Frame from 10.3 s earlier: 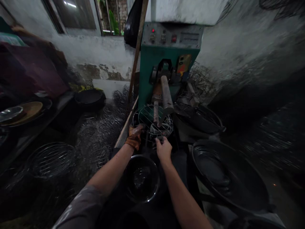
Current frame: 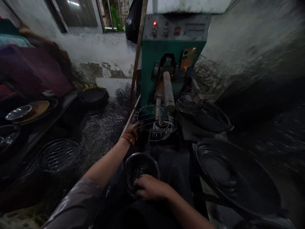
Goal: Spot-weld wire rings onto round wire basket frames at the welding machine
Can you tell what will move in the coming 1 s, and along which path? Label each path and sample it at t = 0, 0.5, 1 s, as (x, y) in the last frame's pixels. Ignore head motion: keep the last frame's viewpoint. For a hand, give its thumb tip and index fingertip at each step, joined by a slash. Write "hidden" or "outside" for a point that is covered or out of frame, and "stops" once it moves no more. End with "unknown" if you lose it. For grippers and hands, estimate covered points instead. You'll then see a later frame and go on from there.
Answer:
right hand: (136, 199)/(132, 195) (139, 191)/(134, 190) (153, 137)/(154, 141)

